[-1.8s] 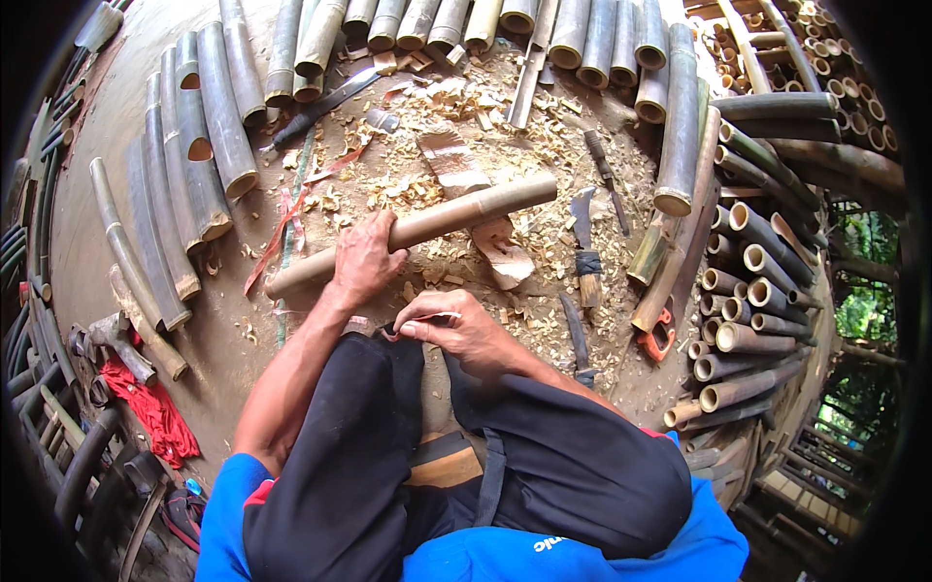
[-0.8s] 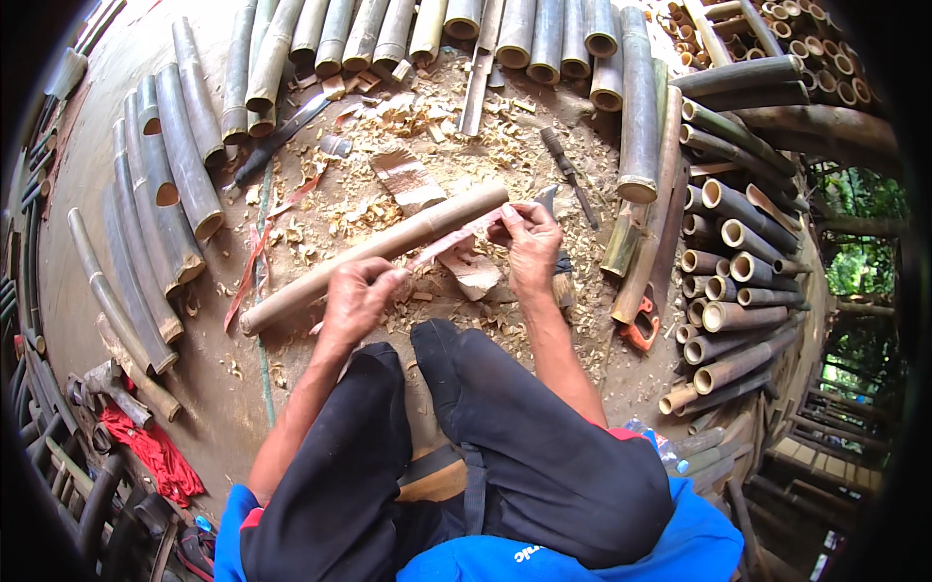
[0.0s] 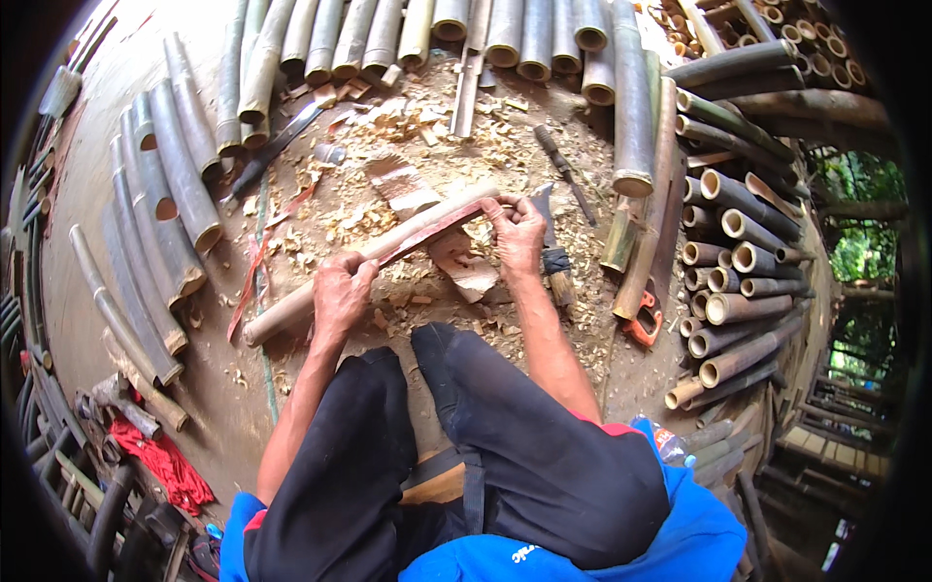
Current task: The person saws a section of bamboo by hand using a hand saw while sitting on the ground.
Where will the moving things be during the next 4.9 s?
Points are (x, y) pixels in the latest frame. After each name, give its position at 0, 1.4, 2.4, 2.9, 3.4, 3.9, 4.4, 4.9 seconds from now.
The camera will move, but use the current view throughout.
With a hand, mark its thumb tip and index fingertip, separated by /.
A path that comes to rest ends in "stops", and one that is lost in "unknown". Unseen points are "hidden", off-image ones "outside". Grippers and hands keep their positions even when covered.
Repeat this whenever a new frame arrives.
brown bamboo pole: (376, 253) (376, 253) (378, 256) (289, 99) (354, 97) (417, 178) (446, 168) (458, 165)
hand saw with orange handle: (657, 284) (657, 284) (657, 284) (657, 284) (657, 284) (657, 284) (662, 299) (613, 309)
thin red measuring strip: (430, 231) (434, 235) (379, 310) (379, 310) (302, 449) (367, 447) (367, 447) hidden
notched wooden block: (430, 221) (430, 221) (430, 221) (412, 202) (408, 238) stops
left hand: (376, 262)/(370, 271) (371, 267)/(362, 272) (362, 267)/(353, 264) (273, 120)/(281, 132) (350, 88)/(338, 111) (406, 188)/(407, 174) (416, 181)/(404, 180) (426, 177)/(417, 174)
right hand: (487, 200)/(495, 200) (501, 198)/(508, 200) (435, 356)/(434, 340) (447, 234)/(463, 202) (323, 368)/(308, 321) (461, 282)/(490, 255) (648, 323)/(643, 325) (604, 367)/(614, 342)

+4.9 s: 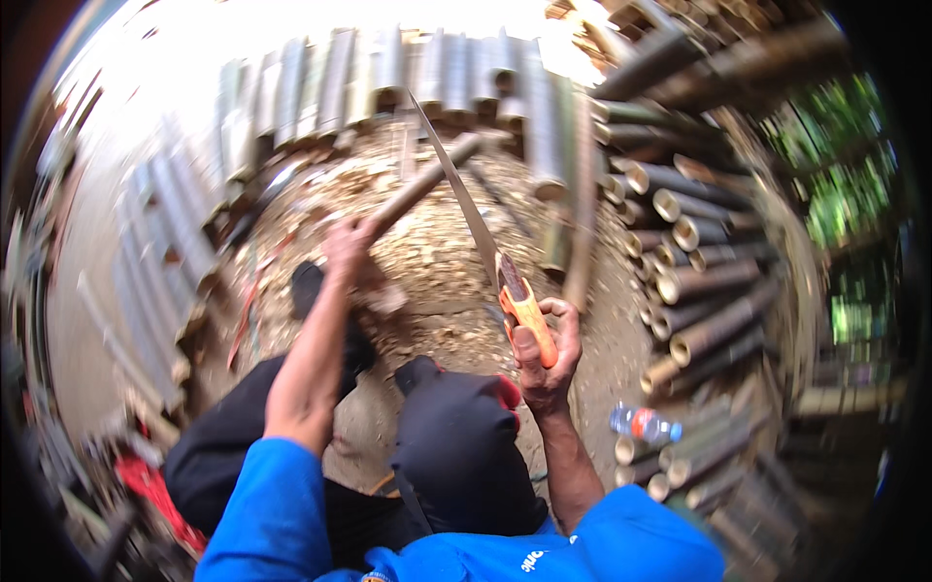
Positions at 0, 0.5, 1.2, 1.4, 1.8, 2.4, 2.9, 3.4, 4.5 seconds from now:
brown bamboo pole: (393, 208) (387, 220) (392, 227) (390, 225) (385, 214) (385, 213) (392, 210) (388, 212) (394, 224)
hand saw with orange handle: (498, 269) (453, 327) (413, 272) (414, 297) (408, 301) (413, 295) (440, 344) (410, 298) (423, 301)
left hand: (367, 222)/(361, 221) (375, 222)/(368, 226) (380, 227)/(368, 224) (381, 231)/(370, 226) (374, 229)/(369, 230) (358, 233)/(352, 230) (354, 227)/(348, 226) (361, 229)/(357, 224) (425, 210)/(415, 197)
right hand: (517, 326)/(528, 309) (494, 368)/(491, 332) (457, 318)/(456, 289) (452, 340)/(454, 304) (426, 336)/(426, 301) (418, 355)/(433, 317) (435, 382)/(450, 339) (432, 346)/(437, 311) (445, 365)/(451, 331)

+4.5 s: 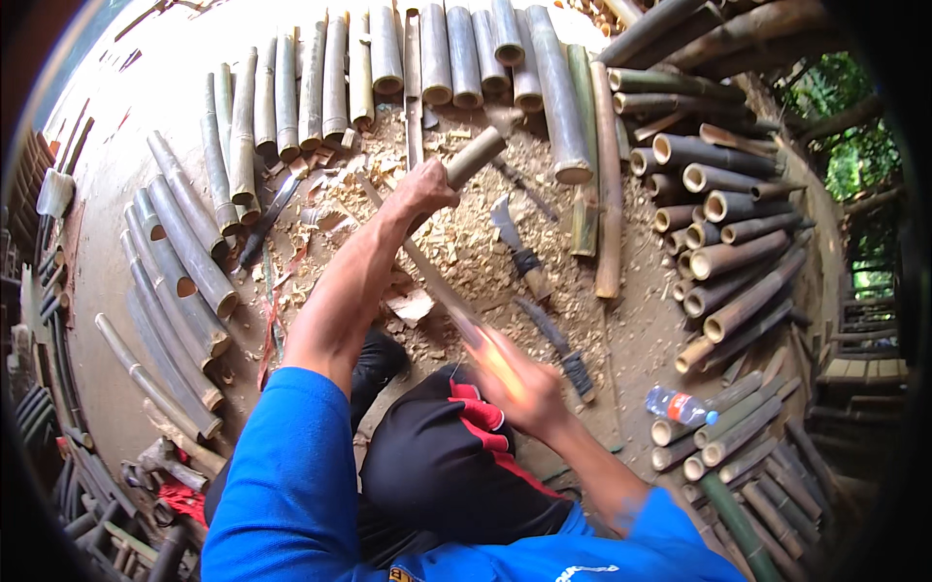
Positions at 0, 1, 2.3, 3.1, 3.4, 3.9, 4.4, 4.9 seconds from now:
brown bamboo pole: (415, 218) (391, 232) hidden (352, 310) (363, 267) (288, 263) (332, 285) (332, 285)
short brown bamboo tube: hidden hidden (445, 170) (335, 215) (470, 299) (455, 310) (467, 285) (314, 287)
hand saw with orange handle: (459, 313) (522, 359) (425, 248) (566, 294) (529, 288) stops
left hand: (447, 201)/(434, 187) (435, 198)/(421, 192) (463, 178)/(447, 175) (355, 282)/(322, 231) (383, 290)/(352, 242) (307, 256)/(301, 247) (415, 339)/(395, 311) (334, 325)/(312, 302)
right hand: (485, 377)/(490, 341) (523, 390)/(526, 349) (441, 300)/(447, 264) (511, 315)/(514, 281) (461, 306)/(455, 297) (453, 315)/(453, 301) (459, 318)/(467, 271) (506, 288)/(523, 256)

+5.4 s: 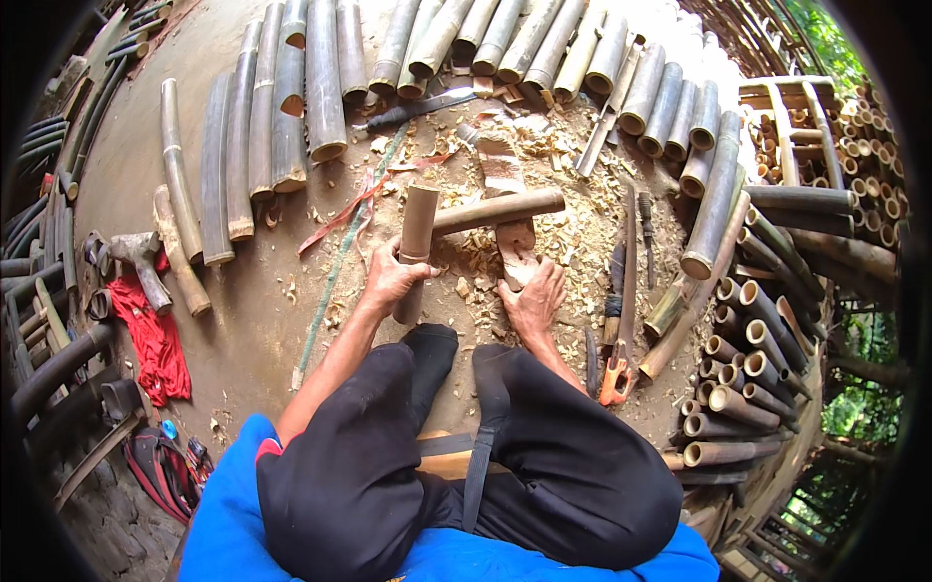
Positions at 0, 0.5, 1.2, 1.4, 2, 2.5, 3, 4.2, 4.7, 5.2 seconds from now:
brown bamboo pole: (485, 212) (485, 212) (508, 220) (505, 214) (495, 209) (491, 212) (506, 205) (516, 205) (523, 202) (513, 204)
short brown bamboo tube: (415, 250) (410, 181) (484, 198) (481, 196) (471, 196) (439, 170) (406, 143) stops
hand saw with orange handle: (623, 335) (626, 331) (650, 322) (638, 324) (594, 328) (661, 369) (619, 346) (569, 305) (577, 252) (564, 270)
left hand: (432, 273)/(422, 247) (435, 198)/(415, 166) (499, 200)/(504, 180) (492, 201)/(497, 180) (466, 205)/(478, 181) (479, 201)/(482, 170) (530, 220)/(524, 193) (536, 207)/(525, 201) stops
right hand: (499, 286)/(544, 257) (620, 382)/(639, 383) (681, 361)/(685, 361) (679, 377)/(678, 370) (573, 365)/(591, 330) (619, 387)/(622, 351) (603, 396)/(615, 360) (572, 373)/(589, 343) (572, 334)/(591, 304) (573, 334)/(589, 305)

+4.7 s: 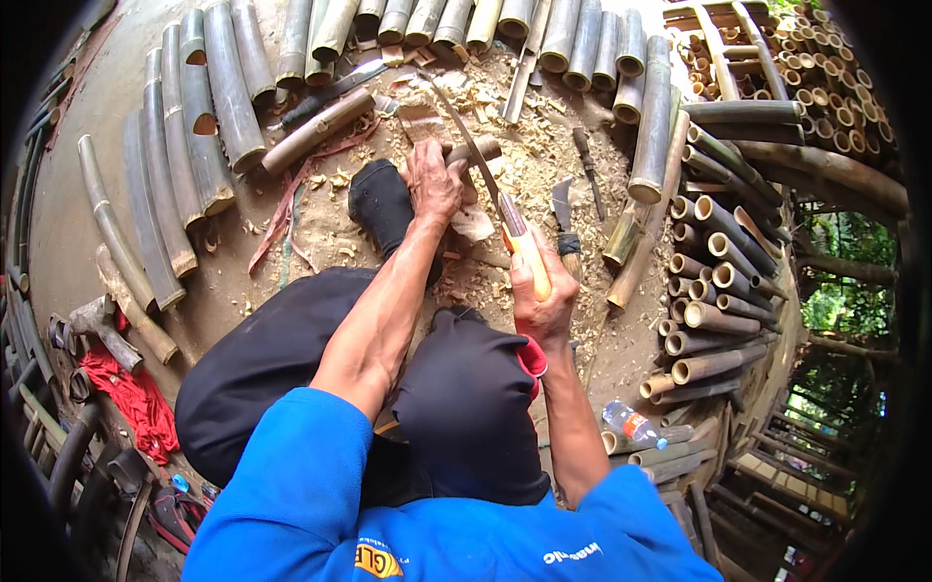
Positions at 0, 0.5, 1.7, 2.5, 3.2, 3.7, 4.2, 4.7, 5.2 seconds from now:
hand saw with orange handle: (505, 208) (501, 228) (490, 204) (506, 222) (504, 224) (559, 322) (550, 327) (546, 323) (555, 352)
left hand: (456, 167)/(442, 153) (455, 167)/(442, 154) (456, 163)/(443, 153) (457, 163)/(446, 147) (471, 118)/(458, 105) (466, 135)/(455, 133) (475, 142)/(464, 134) (483, 145)/(467, 137) (488, 147)/(473, 140)
right hand: (523, 284)/(535, 249) (524, 284)/(533, 251) (519, 262)/(529, 234) (523, 268)/(525, 243) (510, 271)/(521, 241) (545, 356)/(558, 323) (547, 361)/(557, 326) (544, 351)/(553, 316) (560, 383)/(571, 346)

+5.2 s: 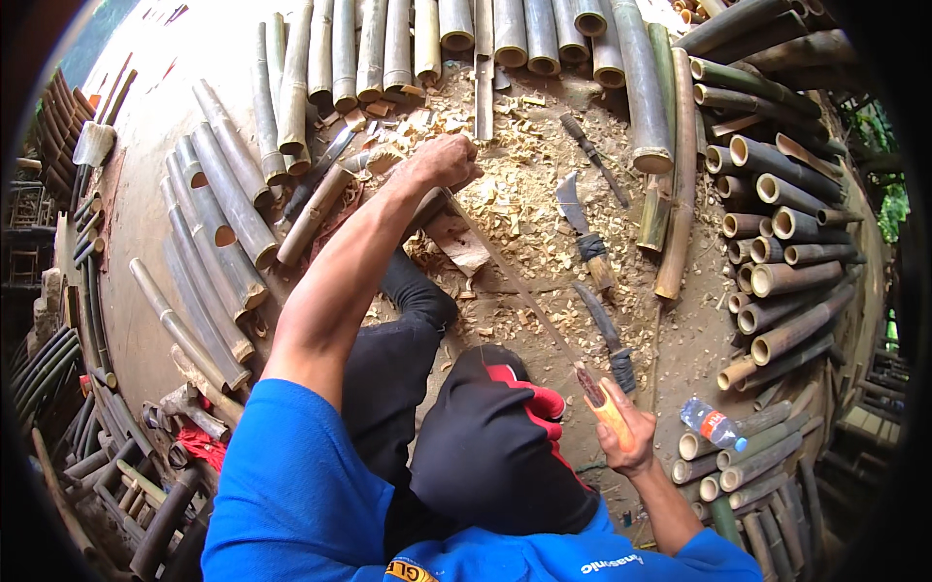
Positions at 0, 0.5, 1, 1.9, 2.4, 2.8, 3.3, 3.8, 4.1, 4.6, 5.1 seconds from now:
brown bamboo pole: (421, 212) (415, 218) (409, 224) (409, 224) (409, 224) (409, 224) (409, 224) (409, 224) (409, 224) (303, 211) (317, 244)
hand saw with orange handle: (582, 377) (518, 307) (656, 341) (698, 256) stops
notched wooden block: (444, 228) (444, 228) (444, 228) (444, 228) (444, 228) (444, 228) (444, 228) (444, 228) (444, 228) (431, 187) (434, 253)
small bamboo offcut: hidden (458, 164) (428, 105) (506, 303) hidden hidden hidden hidden hidden hidden hidden
left hand: (480, 172)/(464, 170) (485, 170)/(468, 154) (432, 127)/(421, 106) (513, 270)/(504, 265) (454, 256)/(453, 241) (201, 377)/(224, 390) (373, 572)/(340, 574) (236, 552)/(250, 537) (392, 266)/(359, 231) (312, 239)/(287, 217) (395, 310)/(374, 256)
right hand: (593, 410)/(602, 366) (543, 359)/(555, 320) (658, 394)/(684, 355) (510, 341)/(549, 259) (757, 56)/(789, 53) (691, 362)/(676, 373) (581, 543)/(615, 534) (774, 337)/(746, 342) (478, 240)/(496, 199) (500, 238)/(487, 191) (487, 259)/(479, 224)

